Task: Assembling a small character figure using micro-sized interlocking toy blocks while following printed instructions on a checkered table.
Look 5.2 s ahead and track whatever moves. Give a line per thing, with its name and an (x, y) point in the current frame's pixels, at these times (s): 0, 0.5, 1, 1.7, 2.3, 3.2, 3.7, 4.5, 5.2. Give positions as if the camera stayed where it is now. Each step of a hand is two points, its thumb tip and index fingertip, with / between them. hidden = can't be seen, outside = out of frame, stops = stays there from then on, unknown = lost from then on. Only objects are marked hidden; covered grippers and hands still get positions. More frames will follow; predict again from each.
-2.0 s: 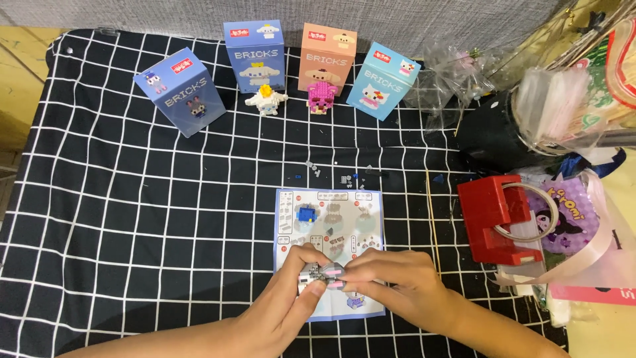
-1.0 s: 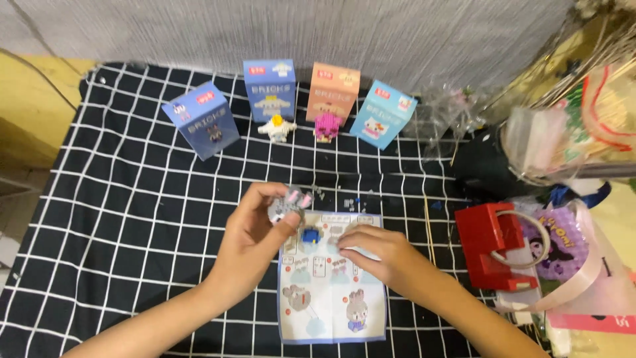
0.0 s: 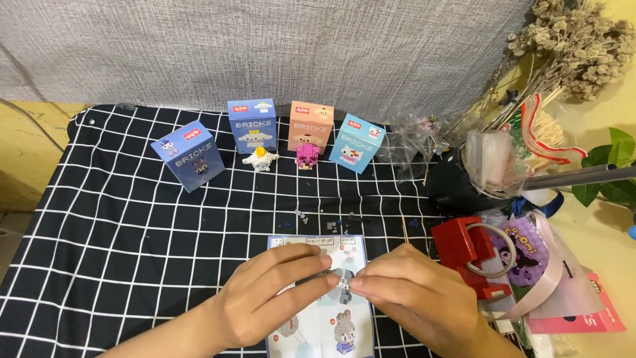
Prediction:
gray brick bunny head with pink ears: (334, 285) (334, 292) (339, 310) (332, 304) (334, 310) (329, 302) (325, 300) (330, 312) (330, 307)
small gray brick ear piece: (347, 277) (345, 283) (346, 288) (348, 295) (344, 301) (336, 297) (333, 296) (339, 309) (338, 301)
left hand: (313, 291)/(333, 278) (304, 305)/(332, 284) (302, 342)/(331, 308) (307, 328)/(334, 315) (309, 329)/(337, 305) (299, 338)/(326, 307) (299, 332)/(326, 311) (314, 326)/(327, 331) (290, 343)/(319, 315)
right hand: (361, 293)/(356, 280) (394, 336)/(352, 292) (373, 317)/(359, 303) (381, 341)/(352, 304) (347, 317)/(345, 308) (354, 309)/(343, 293) (351, 307)/(342, 295) (346, 319)/(339, 299) (344, 310)/(348, 290)

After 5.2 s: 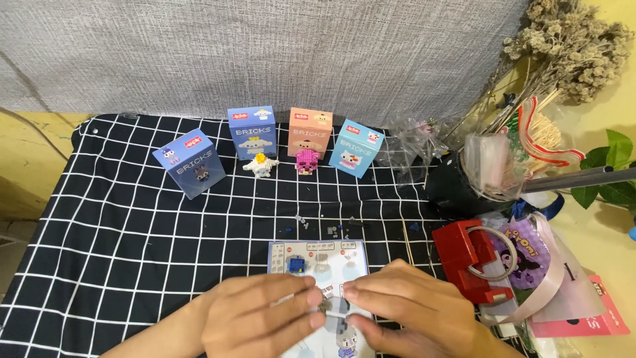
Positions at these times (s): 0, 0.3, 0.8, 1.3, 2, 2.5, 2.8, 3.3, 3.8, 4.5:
gray brick bunny head with pink ears: (331, 312) (333, 309) (320, 315) (314, 286) (304, 283) (304, 287) (305, 287) (309, 279) (309, 284) (303, 273)
small gray brick ear piece: (339, 306) (339, 304) (333, 290) (329, 279) (322, 274) (323, 279) (323, 280) (327, 270) (328, 275) (322, 263)
left hand: (291, 349)/(320, 320) (302, 313)/(327, 301) (328, 323)/(332, 296) (322, 301)/(321, 278) (324, 296)/(314, 282) (323, 300)/(315, 283) (323, 302)/(316, 283) (323, 292)/(317, 271) (324, 296)/(319, 277) (322, 284)/(315, 265)
right hand: (345, 315)/(348, 295) (356, 324)/(346, 308) (344, 312)/(342, 300) (329, 290)/(336, 279) (343, 286)/(331, 278) (347, 289)/(333, 285) (346, 291)/(332, 284) (326, 280)/(329, 271) (329, 282)/(333, 276) (329, 271)/(333, 266)

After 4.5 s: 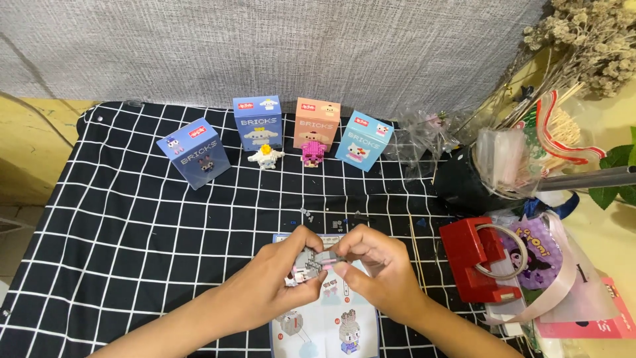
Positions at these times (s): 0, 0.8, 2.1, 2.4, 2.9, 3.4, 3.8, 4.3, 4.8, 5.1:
gray brick bunny head with pink ears: (307, 266) (294, 234) (281, 258) (283, 261) (285, 293) (288, 291) (288, 287) (288, 283) (270, 258) (263, 257)
small gray brick ear piece: (327, 258) (345, 239) (334, 267) (337, 270) (337, 286) (340, 291) (339, 290) (338, 285) (327, 262) (320, 260)
left hand: (326, 278)/(319, 259) (312, 247)/(310, 238) (327, 275)/(299, 257) (330, 277)/(303, 258) (330, 297)/(305, 291) (333, 302)/(305, 287) (337, 301)/(302, 284) (332, 296)/(311, 280) (319, 269)/(289, 256) (317, 265)/(284, 256)
right hand: (334, 266)/(338, 261) (350, 239)/(343, 238) (342, 284)/(343, 259) (341, 286)/(339, 257) (334, 293)/(339, 279) (339, 295)/(344, 286) (337, 293)/(342, 284) (339, 291)/(341, 281) (347, 278)/(349, 271) (354, 262)/(344, 251)

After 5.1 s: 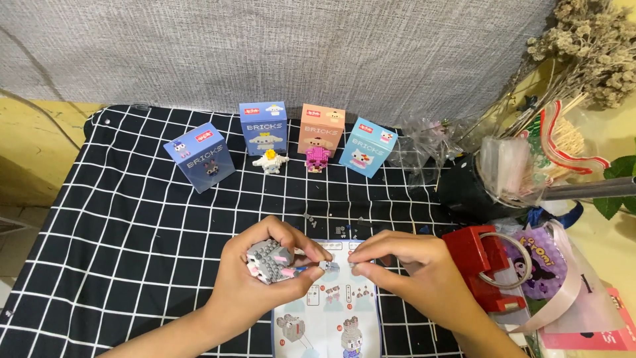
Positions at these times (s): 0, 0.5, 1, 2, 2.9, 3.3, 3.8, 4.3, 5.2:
gray brick bunny head with pink ears: (269, 262) (274, 259) (283, 262) (316, 284) (322, 292) (321, 292) (322, 292) (323, 294) (321, 287)
small gray brick ear piece: (326, 266) (334, 282) (337, 291) (358, 288) (357, 295) (355, 296) (353, 299) (357, 298) (346, 282)
left hand: (322, 271)/(290, 261) (326, 283)/(291, 265) (329, 288)/(298, 268) (330, 300)/(329, 280) (335, 309)/(334, 286) (335, 311)/(334, 286) (335, 308)/(336, 287) (336, 311)/(338, 284) (333, 299)/(331, 278)
right hand: (359, 268)/(349, 257) (331, 300)/(339, 305) (344, 294)/(341, 265) (363, 302)/(368, 284) (356, 310)/(355, 291) (354, 312)/(356, 296) (355, 315)/(354, 299) (356, 309)/(355, 293) (347, 296)/(349, 269)

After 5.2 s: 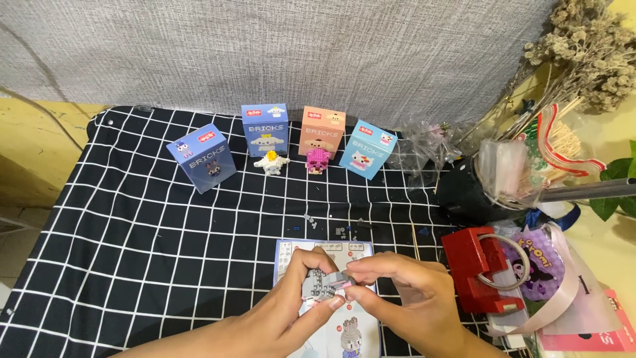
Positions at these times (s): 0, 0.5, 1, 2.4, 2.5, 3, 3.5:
gray brick bunny head with pink ears: (322, 285) (315, 263) (324, 272) (313, 252) (320, 264) (328, 282) (330, 284)
small gray brick ear piece: (347, 280) (336, 267) (339, 269) (329, 245) (338, 260) (351, 287) (353, 289)
tiny gray brick: hidden hidden hidden (354, 296) (357, 297) (366, 278) (356, 272)
left hand: (334, 297)/(332, 277) (325, 277)/(332, 268) (327, 270)/(349, 277) (310, 237)/(325, 254) (318, 248)/(332, 264) (323, 276)/(341, 277) (325, 280)/(340, 276)
right hand: (348, 294)/(350, 267) (354, 279)/(350, 248) (354, 277)/(349, 258) (360, 301)/(354, 297) (363, 302)/(365, 297) (373, 283)/(372, 274) (363, 286)/(364, 264)

